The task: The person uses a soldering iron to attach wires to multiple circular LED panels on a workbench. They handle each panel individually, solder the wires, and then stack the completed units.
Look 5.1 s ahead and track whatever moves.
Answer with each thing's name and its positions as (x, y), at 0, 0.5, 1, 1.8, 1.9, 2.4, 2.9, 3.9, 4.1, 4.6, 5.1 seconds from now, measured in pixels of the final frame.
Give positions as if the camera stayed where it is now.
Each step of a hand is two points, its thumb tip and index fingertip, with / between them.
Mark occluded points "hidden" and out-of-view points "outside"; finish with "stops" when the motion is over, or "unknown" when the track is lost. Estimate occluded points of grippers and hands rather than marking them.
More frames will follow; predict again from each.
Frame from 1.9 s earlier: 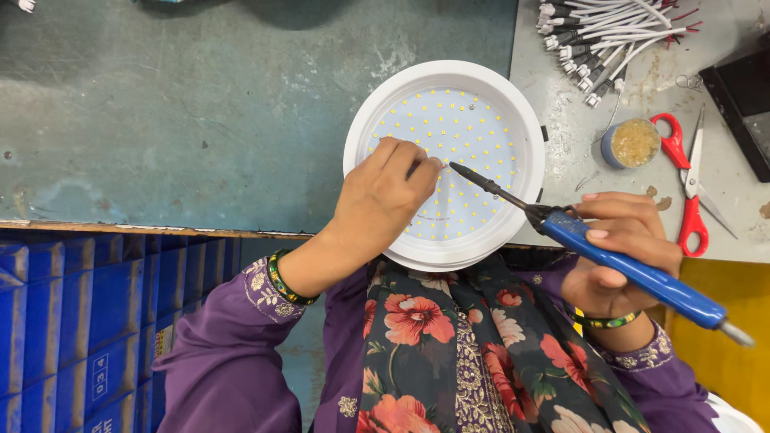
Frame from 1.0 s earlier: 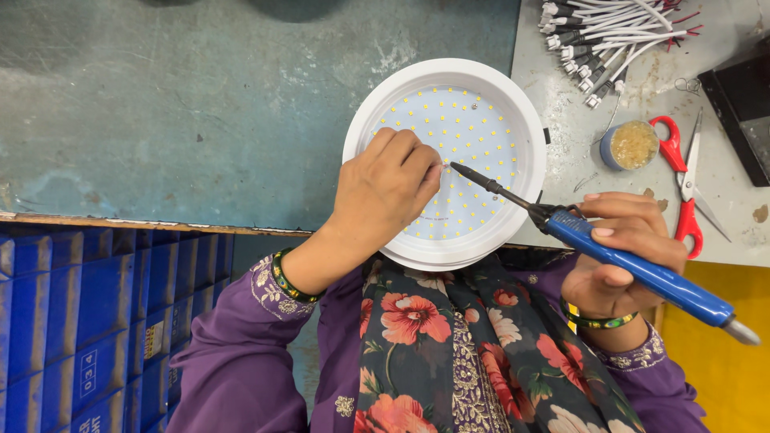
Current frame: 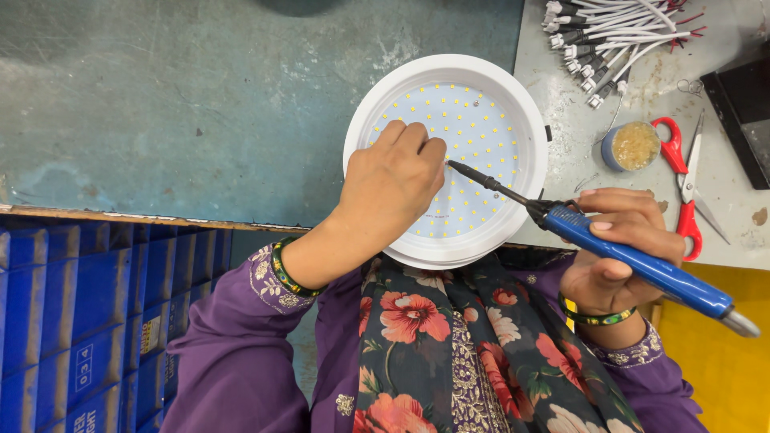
blue soldering iron: (599, 239) (600, 239) (617, 240) (716, 205) (714, 207) (670, 195) (646, 164) (622, 151) (636, 157) (613, 149) (602, 156)
round white LED panel: (445, 158) (445, 158) (445, 158) (373, 100) (257, 58) outside (21, 15) stops
round white LED panel: hidden hidden hidden (488, 190) (488, 190) (488, 190) (488, 190) (473, 167) (472, 164) (457, 178) (457, 178)
left hand: (433, 166)/(425, 165) (431, 167)/(428, 161) (434, 167)/(429, 161) (281, 90)/(290, 83) (194, 88)/(204, 81) (132, 56)/(100, 47) (448, 117)/(439, 109) (437, 179)/(425, 175) (433, 169)/(420, 167) (452, 176)/(448, 163) (415, 178)/(417, 169)
right hand: (612, 271)/(622, 223) (612, 267)/(618, 220) (648, 275)/(653, 226) outside/(725, 217) outside/(723, 219) (743, 235)/(693, 204) (711, 204)/(678, 168) (695, 186)/(644, 165) (713, 199)/(670, 166) (673, 173)/(641, 160) (661, 177)/(621, 174)

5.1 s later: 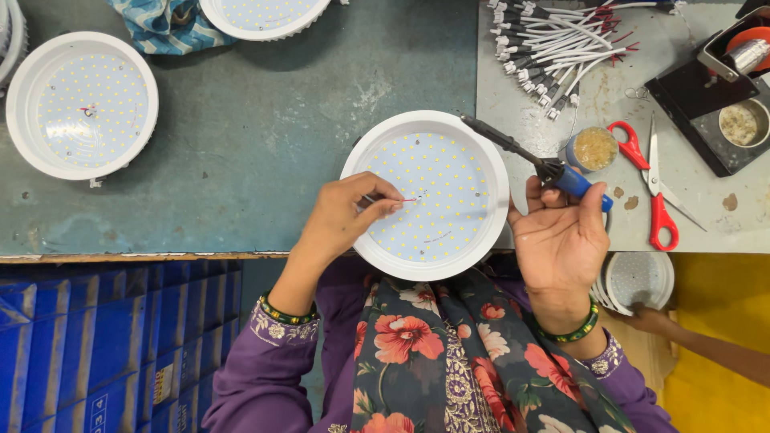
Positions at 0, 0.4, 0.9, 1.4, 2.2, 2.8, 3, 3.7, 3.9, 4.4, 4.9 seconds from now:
blue soldering iron: (553, 172) (551, 172) (583, 178) (595, 219) (561, 228) (551, 217) (549, 216) (544, 215) (542, 214) (536, 219) (535, 220)
left hand: (394, 205)/(395, 197) (426, 210)/(419, 204) (415, 204)/(410, 195) (414, 210)/(410, 207) (416, 217)/(413, 211) stops
right hand: (607, 185)/(571, 186) (602, 185)/(568, 181) (650, 200)/(609, 186) (668, 232)/(627, 215) (585, 245)/(577, 212) (569, 227)/(563, 199) (565, 225)/(561, 198) (562, 221)/(558, 195) (557, 222)/(556, 195) (539, 226)/(539, 201) (539, 227)/(538, 203)

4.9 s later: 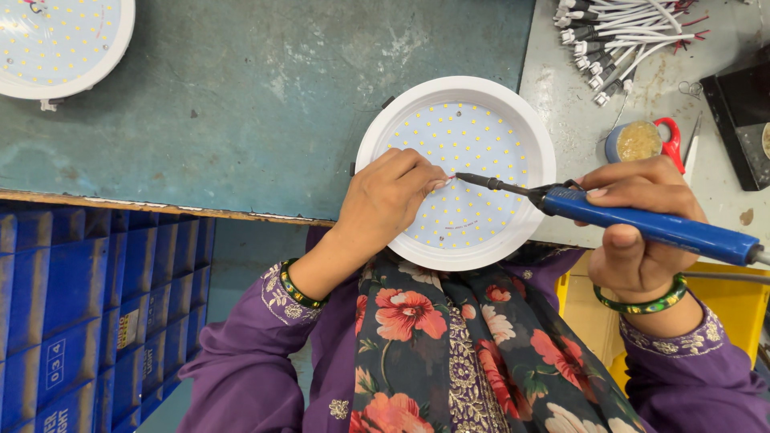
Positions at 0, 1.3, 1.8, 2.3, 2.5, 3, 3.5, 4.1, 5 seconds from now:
blue soldering iron: (605, 215) (603, 215) (599, 215) (598, 214) (603, 214) (597, 214) (594, 216) (590, 221) (679, 191)
left hand: (442, 185)/(438, 178) (440, 188)/(443, 181) (440, 190)/(443, 181) (440, 189)/(441, 181) (440, 190)/(442, 182) (441, 189)/(443, 182) (442, 190)/(443, 182) (442, 190)/(443, 182) (460, 139)/(462, 89)
right hand: (615, 228)/(606, 193) (613, 229)/(610, 196) (606, 233)/(608, 196) (599, 226)/(601, 194) (602, 229)/(607, 194) (595, 226)/(602, 193) (593, 230)/(596, 195) (580, 235)/(591, 199) (753, 219)/(697, 207)

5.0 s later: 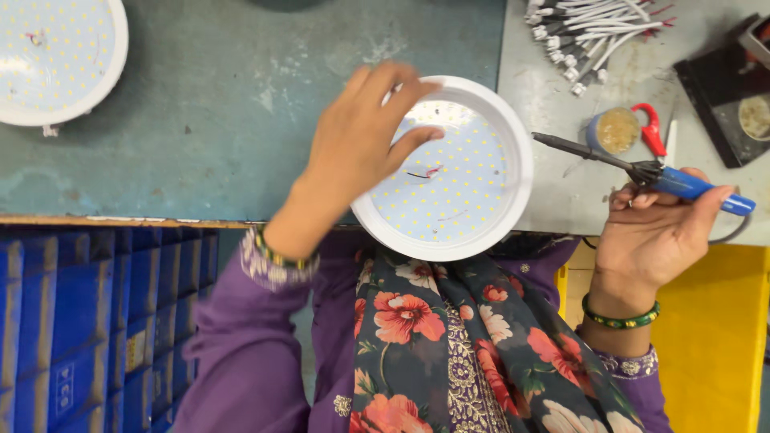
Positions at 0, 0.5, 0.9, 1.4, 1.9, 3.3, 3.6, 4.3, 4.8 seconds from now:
blue soldering iron: (656, 177) (690, 193) (673, 177) (640, 165) (599, 123) (608, 138) (593, 121) (594, 123) (633, 214)
round white LED panel: (439, 168) (435, 143) (409, 131) (441, 164) stops
left hand: (440, 138)/(437, 91) (485, 74)/(482, 45) (339, 130)/(315, 91) (402, 183)/(395, 156) (426, 161)/(427, 153) (441, 172)/(449, 161) (441, 168)/(441, 158) (426, 171)/(431, 160) (423, 175)/(429, 162)
right hand: (728, 198)/(675, 191) outside/(727, 201) (741, 200)/(695, 190) (710, 190)/(661, 186) (662, 152)/(611, 141) (655, 152)/(625, 150) (637, 141)/(610, 136) (641, 142)/(609, 141) (733, 244)/(688, 216)

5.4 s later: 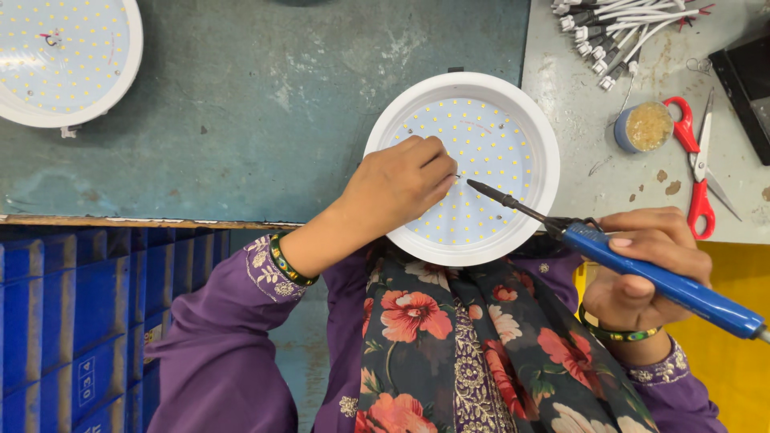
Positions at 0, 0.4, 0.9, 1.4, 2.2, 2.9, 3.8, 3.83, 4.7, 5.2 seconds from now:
blue soldering iron: (611, 253) (625, 162) (643, 106) (623, 139) (643, 244) (618, 259) (603, 252) (603, 252) (597, 251) (597, 258)
round white LED panel: (462, 168) (462, 168) (477, 178) (472, 185) (470, 195) stops
left hand: (450, 182)/(448, 174) (448, 184)/(445, 175) (459, 186)/(454, 180) (467, 182)/(470, 172) (455, 204)/(453, 195) (454, 203)/(449, 196) (460, 207)/(459, 201) (460, 208)/(459, 201) (458, 213)/(464, 201) (459, 206)/(460, 200)
right hand: (636, 286)/(642, 243) (698, 222)/(669, 176) (690, 169)/(628, 166) (683, 181)/(623, 168) (727, 279)/(688, 245) (663, 290)/(655, 251) (645, 282)/(640, 241) (644, 282)/(639, 241) (632, 279)/(629, 242) (621, 277)/(619, 243)

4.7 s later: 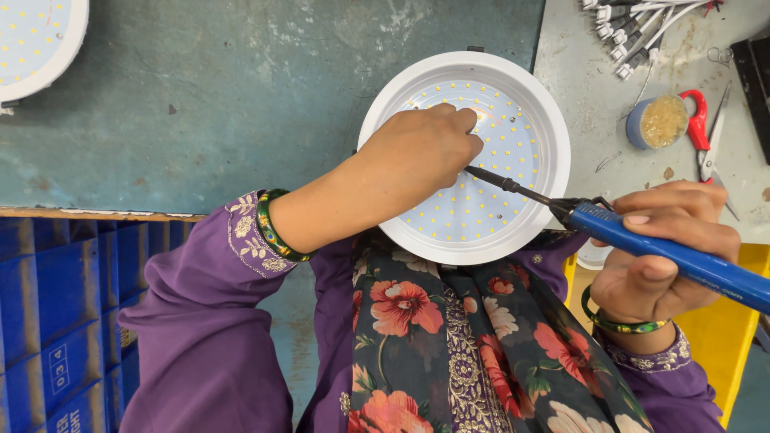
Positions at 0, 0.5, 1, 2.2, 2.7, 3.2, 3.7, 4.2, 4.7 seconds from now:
blue soldering iron: (614, 230) (614, 239) (631, 235) (622, 230) (616, 233) (618, 228) (609, 250) (684, 233) (711, 130)
left hand: (451, 170)/(458, 157) (453, 163)/(454, 155) (452, 166)/(458, 158) (453, 163)/(460, 155) (454, 166)/(460, 157) (457, 165)/(459, 155) (455, 164)/(462, 156) (459, 157)/(469, 145) (399, 74)/(380, 51)
right hand: (654, 268)/(651, 220) (643, 266)/(641, 222) (670, 270)/(660, 221) (670, 267)/(665, 221) (654, 264)/(657, 222) (663, 265)/(663, 218) (629, 276)/(634, 237) outside/(729, 257) (754, 226)/(721, 212)

